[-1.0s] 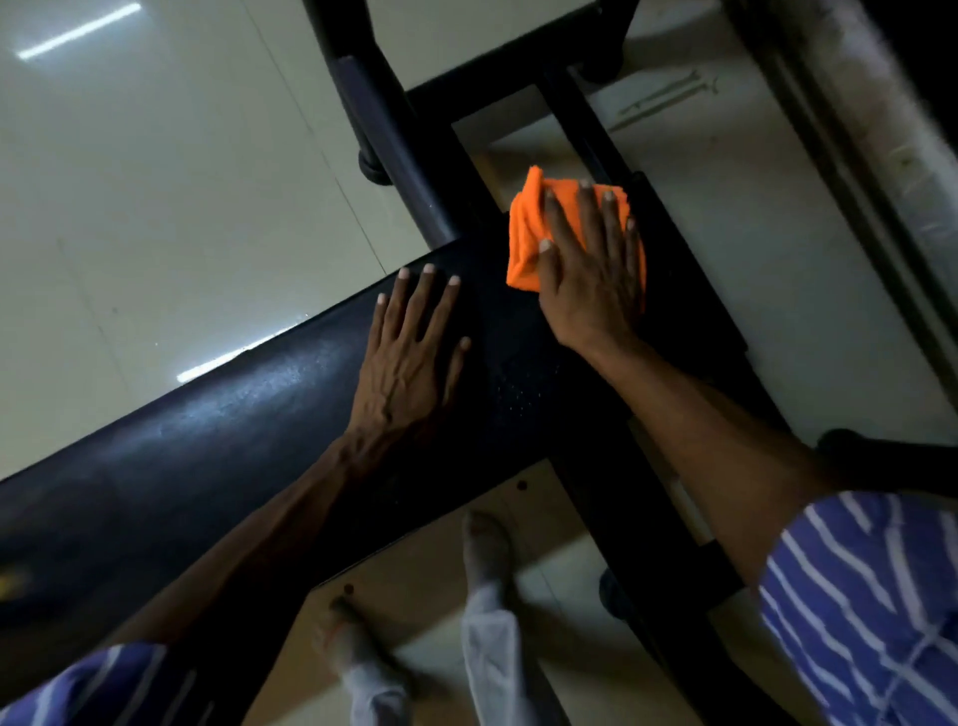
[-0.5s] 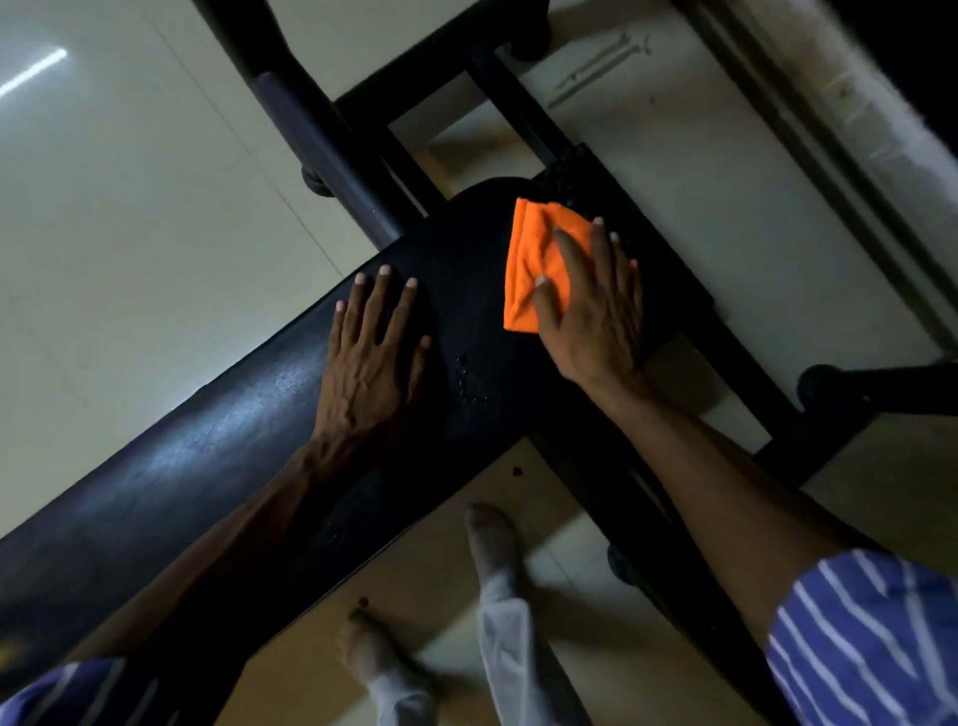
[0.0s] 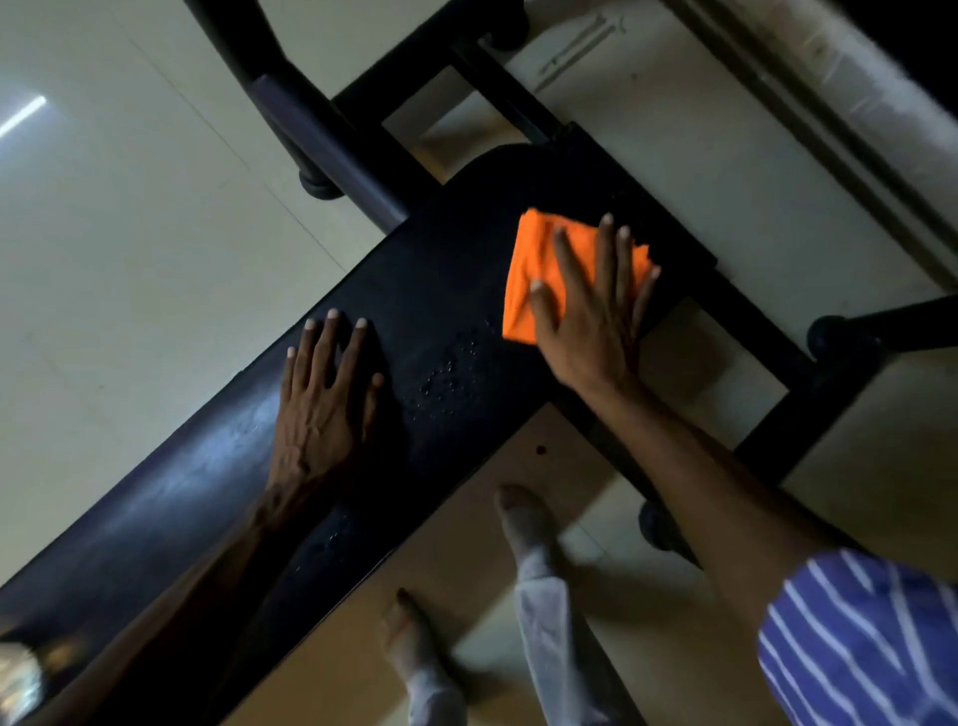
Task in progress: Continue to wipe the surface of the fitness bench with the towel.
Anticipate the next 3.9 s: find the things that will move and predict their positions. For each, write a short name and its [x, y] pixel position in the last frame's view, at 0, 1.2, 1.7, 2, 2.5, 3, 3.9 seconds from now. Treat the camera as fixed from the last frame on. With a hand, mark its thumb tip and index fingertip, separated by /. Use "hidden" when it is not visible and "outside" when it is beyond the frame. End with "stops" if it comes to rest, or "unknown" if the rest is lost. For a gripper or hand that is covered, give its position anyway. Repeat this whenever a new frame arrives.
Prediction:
orange towel: [569, 278] [349, 493] [280, 565] [357, 475] [477, 336] [474, 336] [157, 706]
left hand: [373, 373]/[357, 321] [207, 549]/[187, 493] [147, 598]/[119, 545] unknown
right hand: [540, 280]/[565, 227] [322, 517]/[338, 465] [249, 584]/[249, 525] unknown

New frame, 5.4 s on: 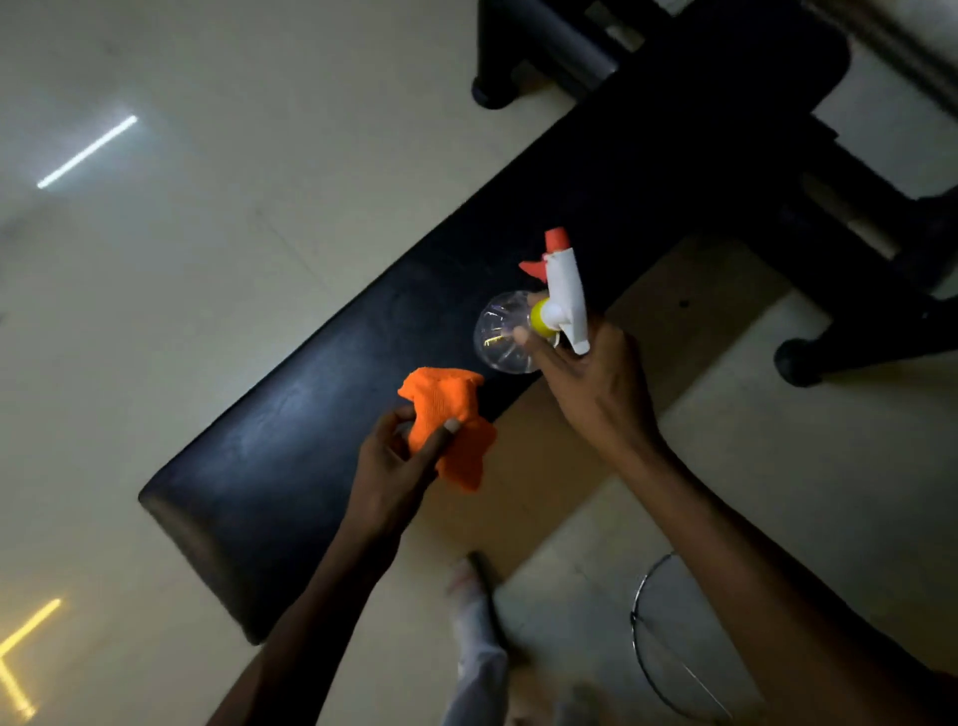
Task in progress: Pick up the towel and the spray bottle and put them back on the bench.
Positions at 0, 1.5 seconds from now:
orange towel: [448, 421] outside
clear spray bottle with white and red trigger head: [531, 317] outside
left hand: [455, 423]/[441, 418] outside
right hand: [519, 331]/[543, 336] outside

